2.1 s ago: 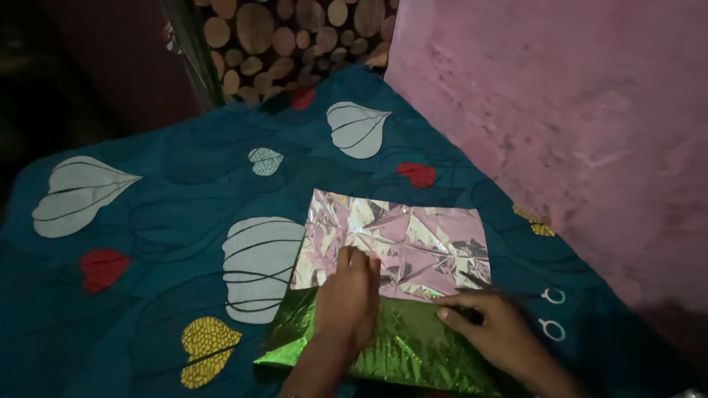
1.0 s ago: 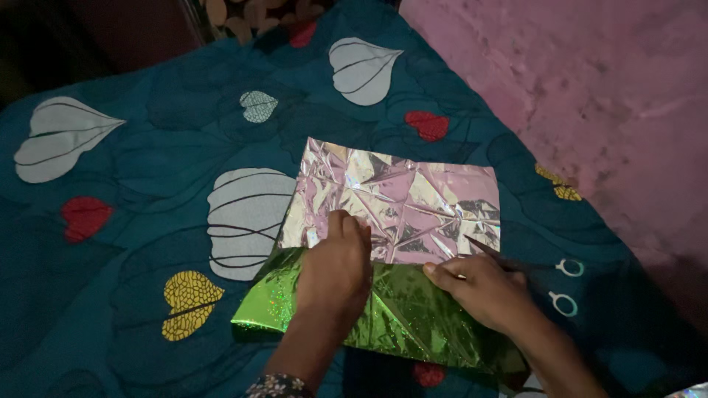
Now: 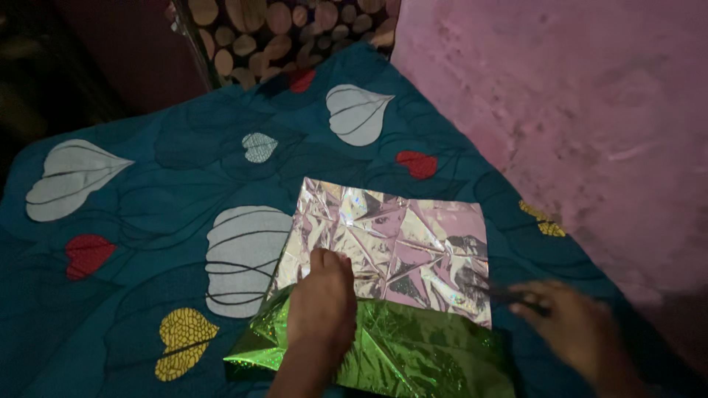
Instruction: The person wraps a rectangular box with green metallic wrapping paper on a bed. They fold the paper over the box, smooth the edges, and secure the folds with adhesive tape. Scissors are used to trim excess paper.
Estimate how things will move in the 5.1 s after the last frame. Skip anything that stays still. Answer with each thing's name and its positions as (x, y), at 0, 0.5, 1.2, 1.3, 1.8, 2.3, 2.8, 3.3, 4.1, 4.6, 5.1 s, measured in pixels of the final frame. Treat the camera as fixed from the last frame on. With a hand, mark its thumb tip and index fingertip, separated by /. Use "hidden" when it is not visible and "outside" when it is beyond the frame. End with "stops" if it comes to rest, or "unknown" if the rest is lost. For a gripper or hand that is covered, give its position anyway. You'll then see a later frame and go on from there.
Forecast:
green and silver metallic wrapping paper: (374, 293) (379, 300) (381, 295) (385, 298) (379, 301) (382, 305) (377, 297) stops
white-handled scissors: (518, 297) (589, 327) stops
small roll of adhesive tape: hidden hidden (205, 289) (205, 289) (205, 289) (205, 289) (208, 283) (210, 278) (398, 320) (421, 320) (425, 316)
left hand: (347, 264)/(337, 271) (261, 241)/(249, 254) (356, 315)/(364, 295) (351, 314)/(360, 299) (344, 319)/(344, 313) (346, 317)/(344, 313) (242, 285)/(234, 260) (232, 281)/(223, 288) (376, 335)/(391, 314) (405, 329)/(417, 311) (408, 330)/(415, 311)
right hand: (515, 311)/(522, 291) (472, 300)/(471, 280) (415, 331)/(411, 301) (415, 332)/(414, 302) (466, 339)/(460, 318) (421, 333)/(419, 322) (441, 282)/(441, 272) (354, 238)/(363, 227) (442, 307)/(418, 299) (443, 314)/(439, 303) (451, 303)/(439, 304)

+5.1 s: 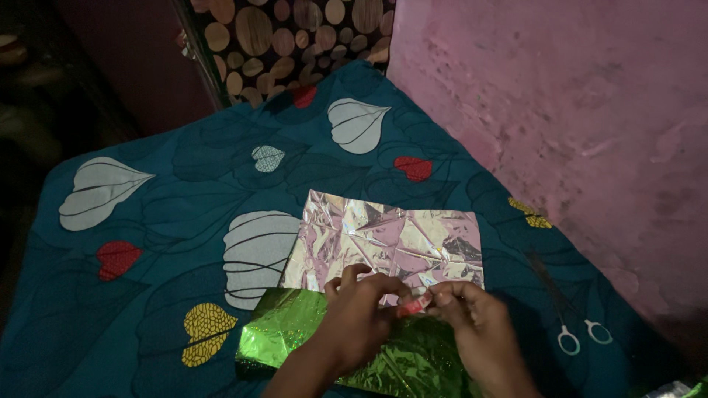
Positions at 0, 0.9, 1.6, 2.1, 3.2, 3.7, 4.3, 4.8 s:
small roll of adhesive tape: (414, 304) (417, 304) (413, 308) (410, 311) (416, 318) (424, 317) (424, 314) hidden
left hand: (401, 318)/(407, 301) (424, 326)/(414, 313) (402, 330)/(408, 319) (401, 333)/(403, 328) (400, 342)/(407, 331) (422, 333)/(412, 321) (435, 303)/(414, 282) (453, 299)/(443, 288)
right hand: (440, 295)/(431, 297) (428, 318)/(430, 295) (430, 313)/(429, 302) (428, 317)/(426, 313) (430, 305)/(426, 308) (451, 303)/(447, 302) (456, 286)/(457, 285) (460, 285)/(460, 285)

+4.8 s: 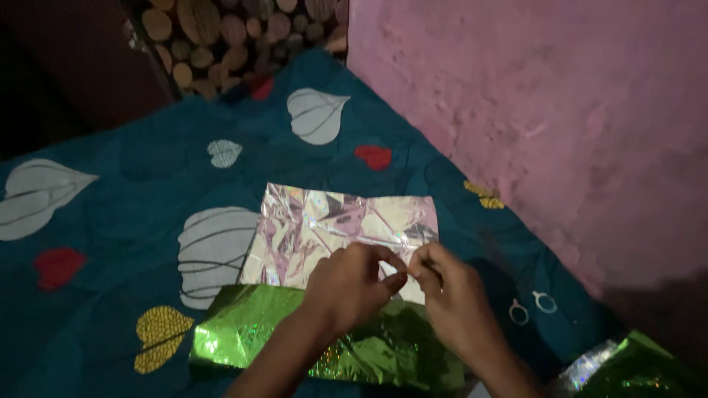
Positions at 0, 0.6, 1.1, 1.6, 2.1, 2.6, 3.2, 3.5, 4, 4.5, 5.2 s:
white-handled scissors: (515, 282) (510, 285) (501, 304) (500, 319) (461, 321) (447, 313) (482, 299) (523, 279) stops
small roll of adhesive tape: hidden hidden (389, 295) (373, 303) (379, 307) (385, 310) (376, 306) (384, 323) (388, 342) (389, 345) outside
small piece of clear tape: hidden hidden hidden hidden hidden hidden hidden (416, 267) (424, 288) (421, 282) hidden
left hand: (406, 278)/(398, 269) (395, 251)/(395, 247) (393, 286)/(400, 259) (377, 294)/(389, 265) (385, 300)/(401, 278) (390, 303)/(403, 280) (378, 296)/(393, 262) (388, 315)/(405, 275) (393, 331)/(415, 293) (392, 335)/(402, 288) outside
right hand: (415, 265)/(415, 265) (523, 306)/(530, 293) (498, 319)/(516, 308) (504, 360)/(512, 333) (481, 370)/(470, 324) (475, 353)/(456, 330) (501, 338)/(503, 296) (539, 292)/(551, 306) (461, 284)/(459, 273) (435, 293)/(437, 284) (455, 298)/(451, 290)

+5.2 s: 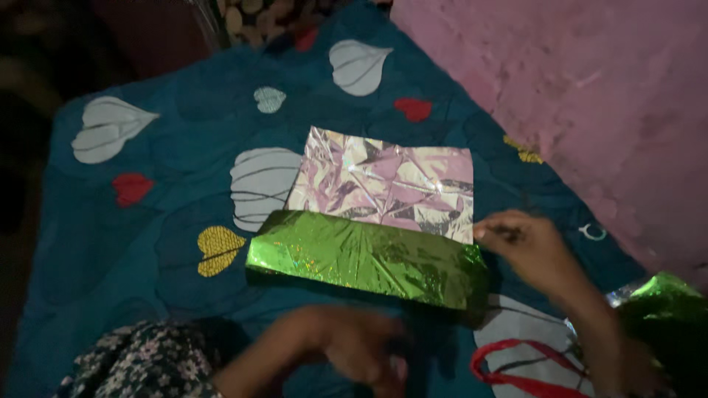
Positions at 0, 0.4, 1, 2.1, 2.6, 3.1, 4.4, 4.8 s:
small piece of clear tape: hidden hidden hidden (414, 189) (481, 171) (483, 182) hidden (401, 217)
left hand: (392, 391)/(407, 370) (385, 242)/(384, 225) (382, 216)/(370, 227) (382, 214)/(371, 225) (381, 215)/(370, 226) (382, 212)/(376, 217) (387, 228)/(383, 227) (388, 226)/(384, 218)
right hand: (480, 234)/(477, 229) (457, 237)/(458, 204) (451, 239)/(461, 218) (407, 218)/(415, 191) (472, 201)/(486, 176) (475, 210)/(488, 184) (423, 214)/(419, 226) (413, 220)/(413, 234)

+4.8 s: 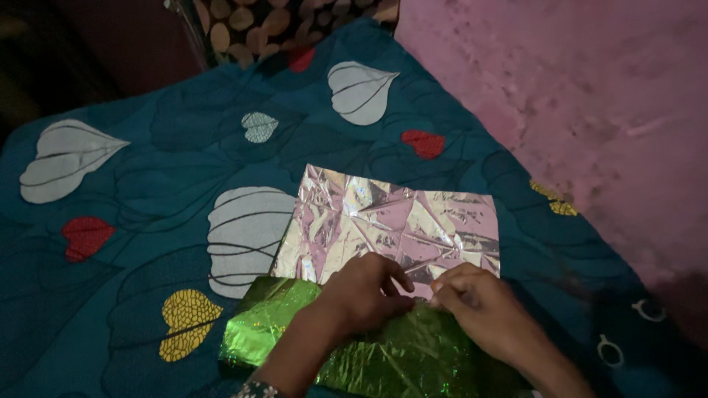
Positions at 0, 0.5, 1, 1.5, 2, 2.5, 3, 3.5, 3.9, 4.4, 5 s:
green and silver metallic wrapping paper: (378, 283) (381, 285) (380, 284) (381, 284) (382, 291) (382, 288) (387, 288) (386, 291) (390, 294) (388, 289) (383, 296)
left hand: (410, 308)/(404, 293) (413, 308)/(410, 291) (402, 317)/(414, 321) (405, 330)/(424, 328) (409, 338)/(426, 334) (372, 292)/(380, 284) (353, 285)/(339, 302) (362, 291)/(343, 302) (374, 276)/(363, 257) (371, 270)/(359, 256) (344, 319)/(343, 308)
right hand: (438, 294)/(438, 310) (434, 294)/(439, 308) (438, 298)/(437, 303) (445, 291)/(441, 278) (440, 316)/(440, 317) (457, 286)/(449, 290) (430, 310)/(434, 312) (393, 319)/(394, 292) (365, 316)/(373, 303) (363, 316)/(375, 310) (373, 313)/(382, 303)

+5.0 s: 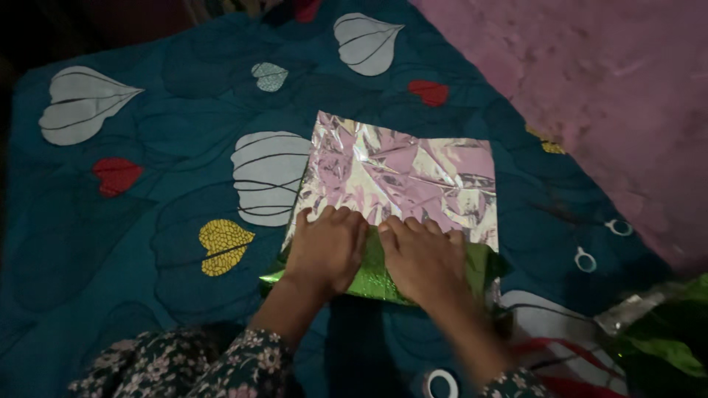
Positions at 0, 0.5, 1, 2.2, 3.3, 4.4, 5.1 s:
right hand: (386, 228)/(391, 224) (459, 237)/(457, 237) (499, 245)/(501, 269) (503, 227)/(501, 222) (380, 239)/(386, 239) (414, 235)/(413, 228) (453, 167)/(490, 149)

